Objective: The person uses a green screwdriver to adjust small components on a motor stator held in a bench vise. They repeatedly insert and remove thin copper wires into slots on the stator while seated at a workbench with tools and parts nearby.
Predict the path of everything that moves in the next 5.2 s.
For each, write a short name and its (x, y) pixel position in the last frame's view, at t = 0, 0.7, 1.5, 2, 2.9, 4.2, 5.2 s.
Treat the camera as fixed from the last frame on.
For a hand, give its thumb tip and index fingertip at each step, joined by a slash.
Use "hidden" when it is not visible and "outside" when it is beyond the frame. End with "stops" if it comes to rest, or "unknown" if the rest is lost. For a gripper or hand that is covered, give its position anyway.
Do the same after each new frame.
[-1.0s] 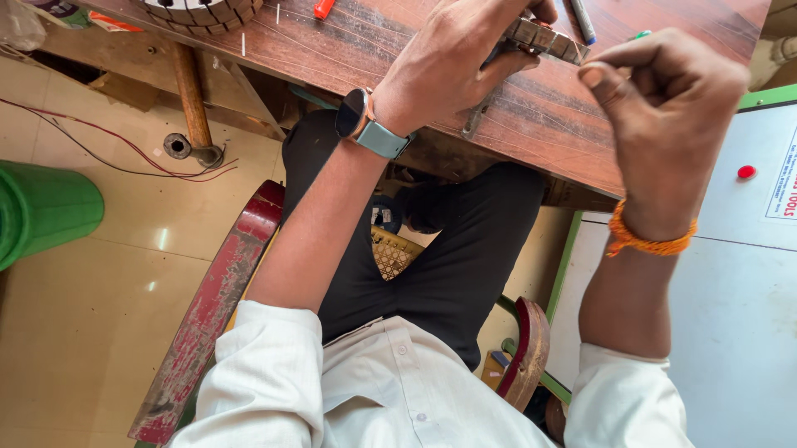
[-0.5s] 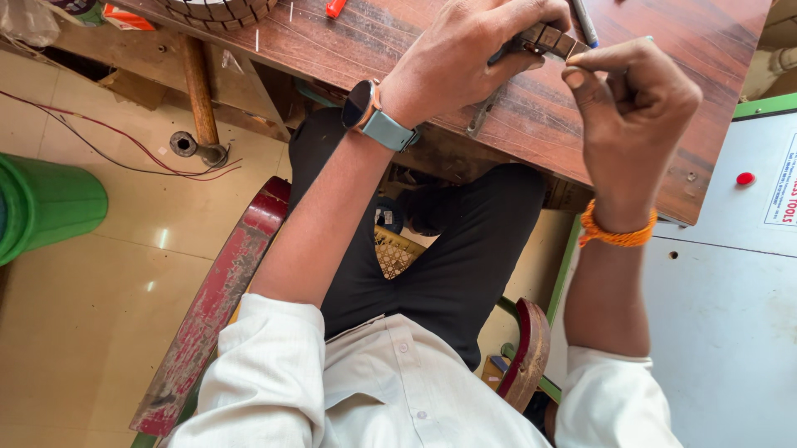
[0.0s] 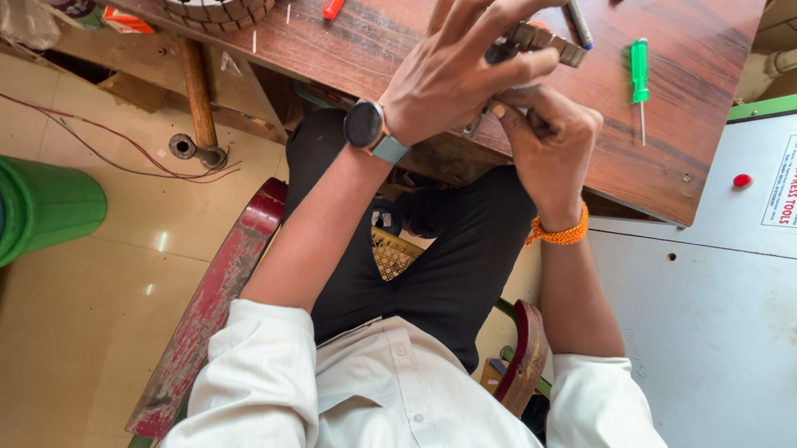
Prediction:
slotted metal motor stator: (543, 41) (515, 34) (540, 40) (540, 44) (539, 43) (555, 46) (544, 42)
thin copper wire: hidden hidden hidden (594, 51) (494, 117) hidden (501, 108)
left hand: (497, 68)/(538, 52) (508, 59)/(492, 56) (517, 54)/(502, 55) (529, 62)/(542, 14) (497, 75)/(495, 73) (533, 67)/(569, 16) (498, 72)/(497, 75)
right hand: (501, 105)/(505, 99) (564, 29)/(572, 35) outside (607, 44)/(616, 52) (502, 127)/(505, 124) (611, 6)/(612, 4) (508, 113)/(512, 112)

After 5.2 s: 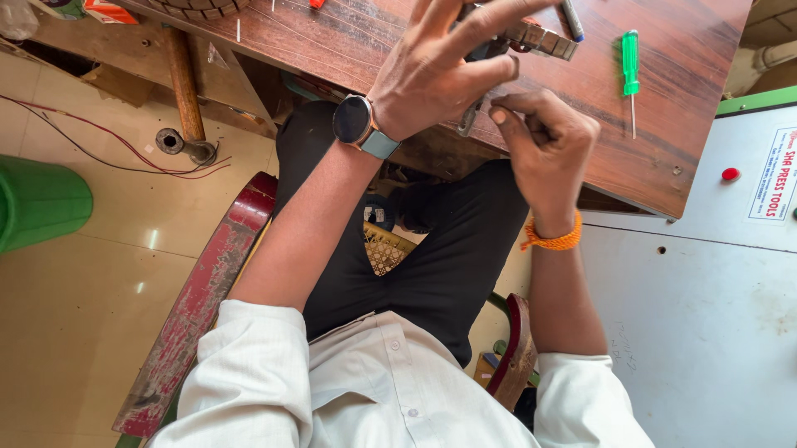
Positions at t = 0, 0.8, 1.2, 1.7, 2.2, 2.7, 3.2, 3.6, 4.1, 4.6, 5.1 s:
thin copper wire: (491, 102) hidden hidden (572, 55) (552, 60) hidden hidden hidden hidden hidden hidden
left hand: (488, 66)/(487, 69) (507, 53)/(498, 50) (529, 65)/(533, 34) (520, 54)/outside (525, 50)/(535, 6) (515, 76)/(513, 66) (505, 51)/(499, 44) (507, 47)/(517, 32) (538, 49)/outside (518, 52)/(547, 47) (501, 54)/(504, 41)
right hand: (498, 107)/(502, 107) outside/(585, 10) outside (583, 65)/(590, 67) (561, 64)/(564, 70) (510, 102)/(516, 98) (564, 20)/(572, 33) unknown

